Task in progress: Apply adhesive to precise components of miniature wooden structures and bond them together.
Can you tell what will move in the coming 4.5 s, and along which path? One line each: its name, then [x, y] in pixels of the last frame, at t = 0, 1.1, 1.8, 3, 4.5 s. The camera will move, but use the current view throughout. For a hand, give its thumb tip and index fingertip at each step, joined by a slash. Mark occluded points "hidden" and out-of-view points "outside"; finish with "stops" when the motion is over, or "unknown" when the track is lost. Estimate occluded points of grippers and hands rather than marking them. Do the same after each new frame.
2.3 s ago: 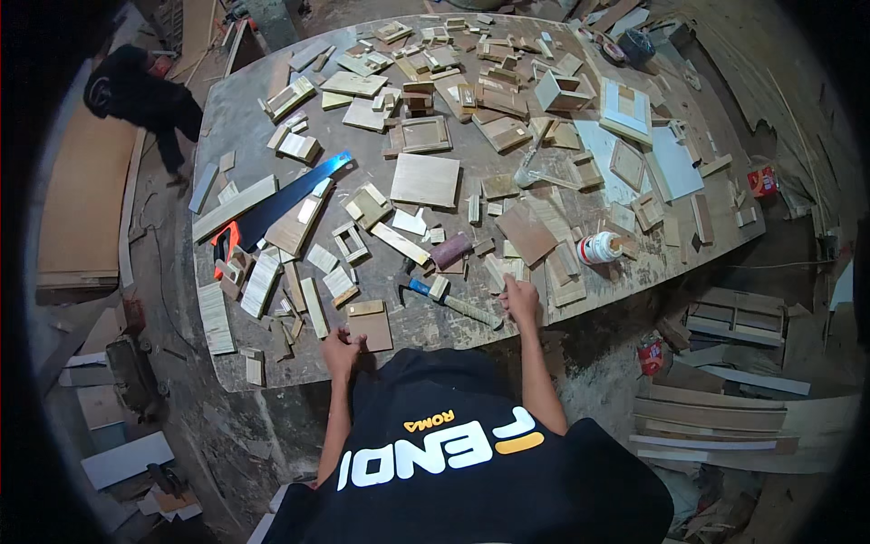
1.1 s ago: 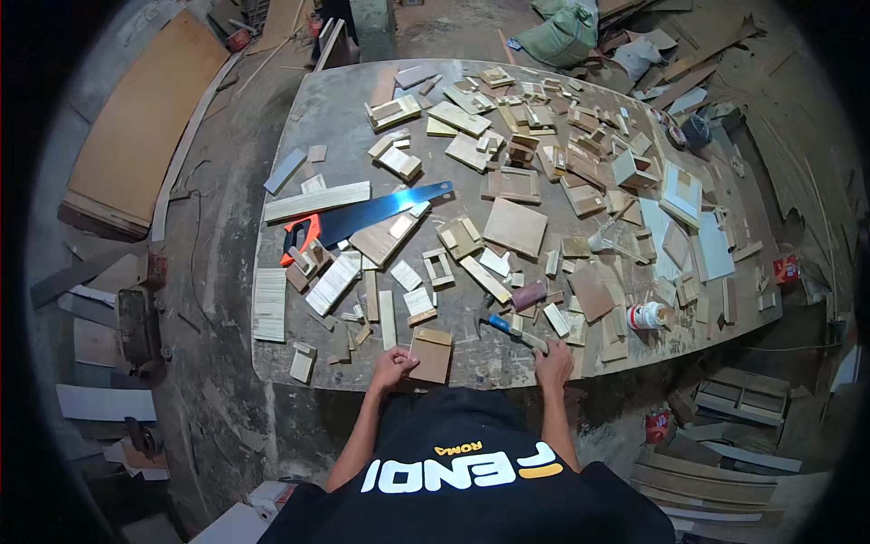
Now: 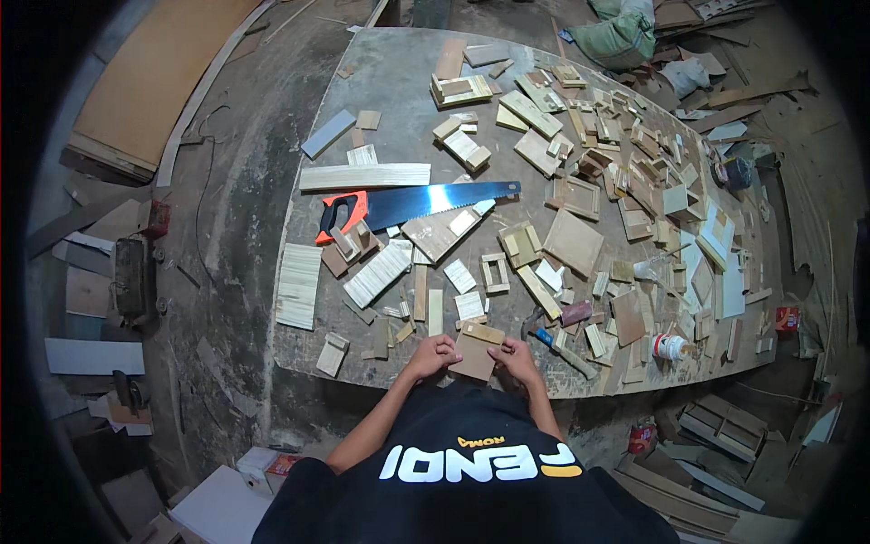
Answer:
brown plywood panel with attached strip: [476, 352] [494, 350] stops
narrow tan wooden strip: [420, 292] [420, 292] [418, 279] [486, 375] [495, 367]
wide pale striped wooden block: [378, 275] [377, 276] [358, 288] stops
left hand: [461, 360]/[455, 354] [387, 286]/[376, 256] [423, 285]/[411, 280] [464, 361]/[463, 366] [469, 361]/[465, 359]
right hand: [491, 350]/[489, 344] [510, 348]/[516, 347] [511, 348]/[517, 343] [500, 384]/[507, 370] [514, 376]/[518, 363]

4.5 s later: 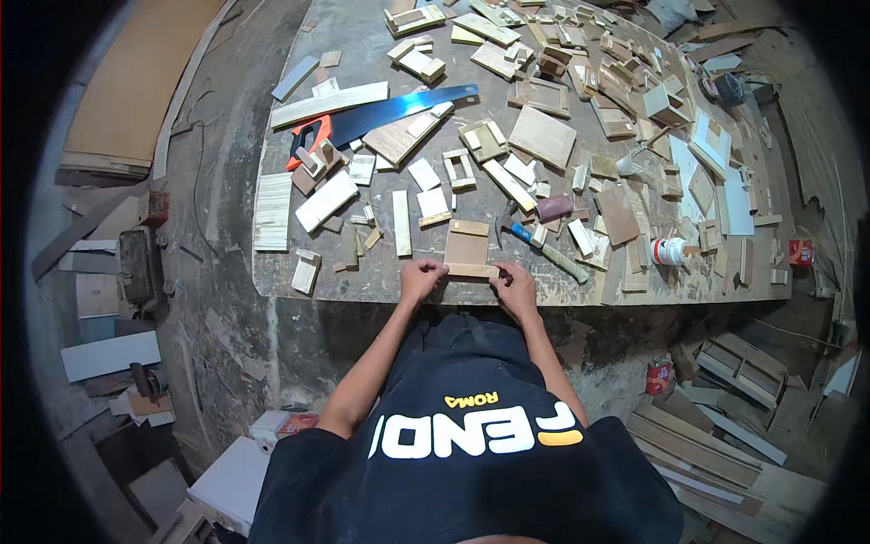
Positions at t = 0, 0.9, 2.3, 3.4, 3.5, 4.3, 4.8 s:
brown plywood panel with attached strip: [466, 248] [466, 248] [466, 247] [461, 237] [463, 239] [456, 264] [451, 262]
narrow tan wooden strip: [472, 271] [470, 272] [472, 269] [492, 261] [496, 257] [483, 249] [508, 257]
left hand: [445, 269]/[442, 268] [442, 270]/[441, 271] [445, 253]/[445, 263] [441, 251]/[448, 256] [442, 252]/[448, 256] [434, 274]/[431, 281] [434, 272]/[429, 276]
right hand: [494, 281]/[497, 266] [492, 282]/[495, 266] [495, 274]/[494, 268] [508, 265]/[510, 255] [509, 261]/[514, 250] [479, 245]/[482, 248] [512, 265]/[524, 258]

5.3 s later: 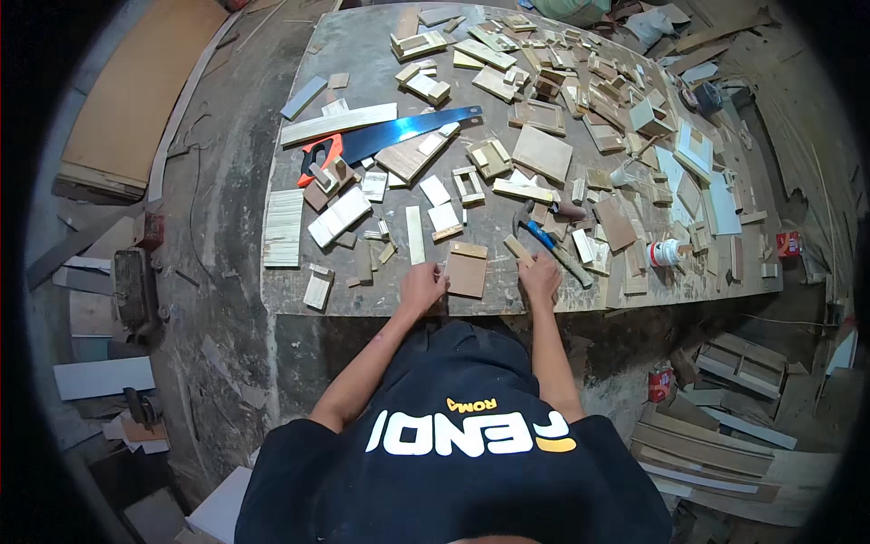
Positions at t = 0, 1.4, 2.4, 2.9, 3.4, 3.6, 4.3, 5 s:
left hand: [446, 279]/[434, 276] [380, 240]/[375, 227] [402, 275]/[395, 276] [366, 252]/[361, 255] [385, 262]/[376, 256] [386, 261]/[377, 262] [382, 278]/[371, 261] [397, 277]/[387, 255]
right hand: [520, 262]/[533, 259] [437, 248]/[440, 240] [468, 260]/[466, 263] [481, 270]/[479, 274] [484, 271]/[482, 276] [489, 271]/[486, 275] [463, 274]/[463, 278] [478, 277]/[478, 280]

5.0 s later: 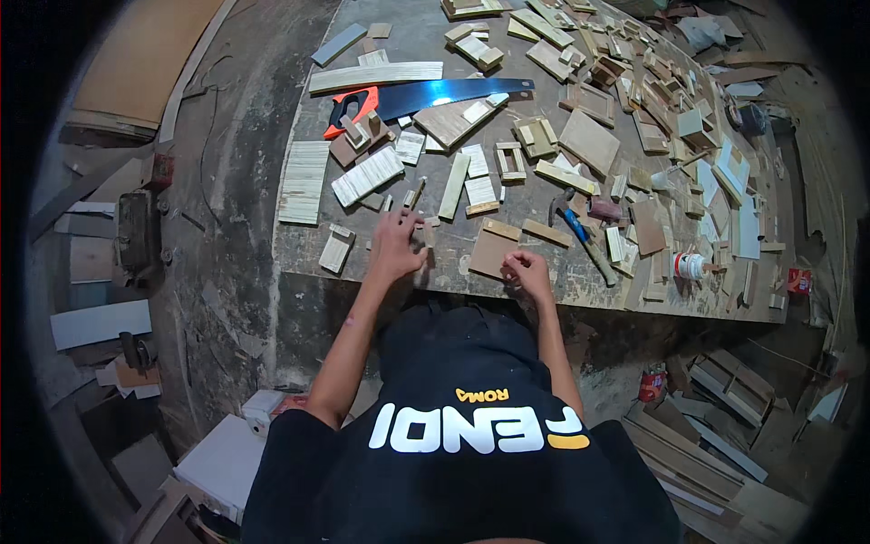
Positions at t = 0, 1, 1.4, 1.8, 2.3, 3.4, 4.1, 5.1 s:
brown plywood panel with attached strip: [493, 249] [495, 248] [494, 249] [494, 248] [497, 250] [523, 234] [512, 255] [500, 250]
left hand: [425, 247]/[418, 223] [475, 249]/[465, 242] [478, 245]/[468, 240] [476, 240]/[469, 237] [474, 241]/[469, 239] [507, 253]/[506, 245] [490, 268]/[490, 256] [437, 209]/[420, 200]
right hand: [508, 257]/[506, 260] [508, 267]/[508, 263] [509, 265]/[508, 263] [510, 263]/[509, 262] [512, 259]/[515, 255] [542, 241]/[538, 235] [529, 266]/[526, 259] [518, 232]/[524, 229]

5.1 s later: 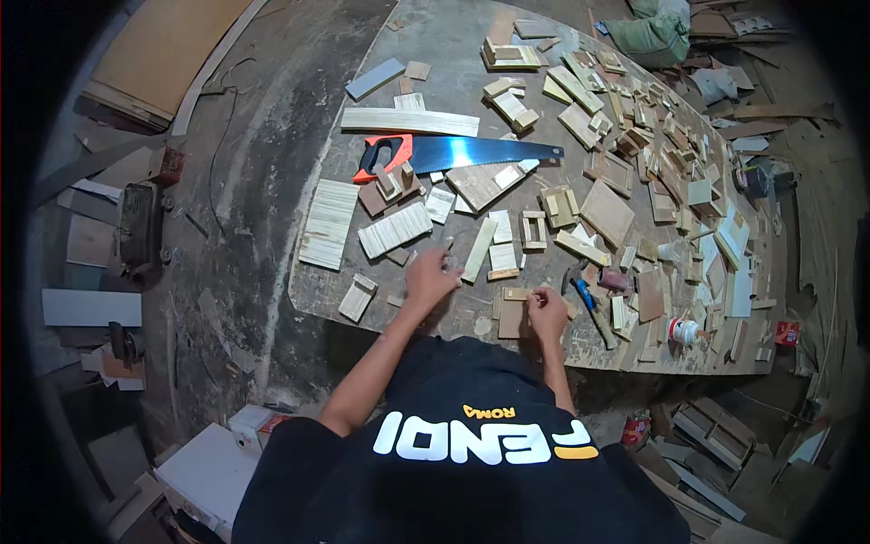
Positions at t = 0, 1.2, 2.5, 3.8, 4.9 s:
small pale square wooden block: [439, 204] [469, 222] [465, 223] [561, 322] [569, 325]
small wooden offcut block: [398, 256] hidden [416, 254] [522, 330] [522, 340]
left hand: [461, 271]/[444, 258] [473, 232]/[459, 222] [425, 262]/[416, 247] [504, 338]/[498, 309] [488, 329]/[486, 312]
right hand: [532, 297]/[538, 294] [494, 258]/[494, 246] [482, 244]/[490, 261] [529, 334]/[540, 310] [524, 322]/[530, 307]

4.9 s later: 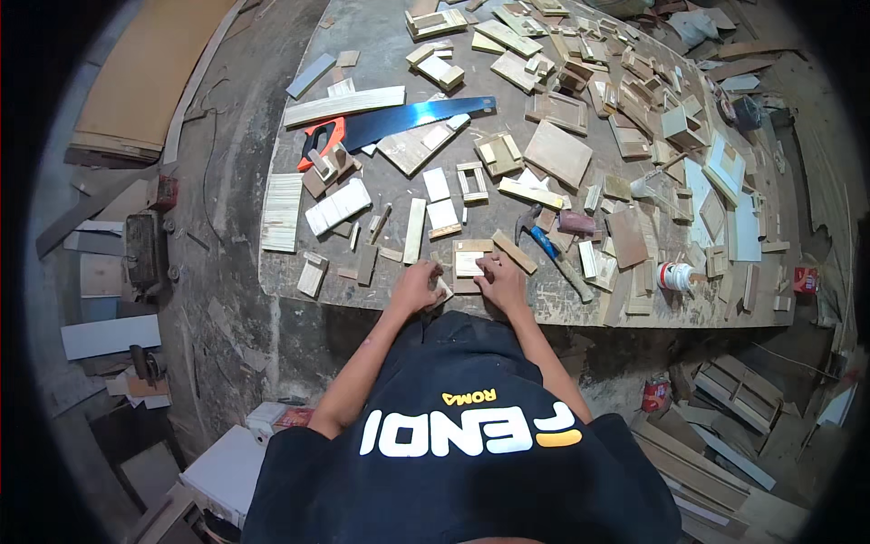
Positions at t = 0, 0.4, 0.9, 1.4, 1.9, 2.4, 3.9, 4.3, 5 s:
brown plywood panel with attached strip: [470, 265] [470, 265] [474, 267] [472, 264] [475, 257] [457, 244] [474, 256] stops
small pale square wooden block: [469, 264] [469, 264] [510, 278] stops
left hand: [442, 291]/[438, 273] [452, 274]/[451, 267] [461, 265]/[446, 265] [457, 260]/[449, 265] [459, 256]/[456, 262] [439, 249]/[438, 255] [432, 301]/[438, 271] [443, 296]/[443, 264] [443, 284]/[435, 258]
right hand: [478, 280]/[481, 262] [474, 283]/[478, 256] [500, 291]/[521, 276] [504, 288]/[523, 278] [501, 279]/[500, 272] [479, 291]/[491, 256] [529, 269]/[538, 265] [528, 267]/[537, 264] [554, 254]/[567, 239]

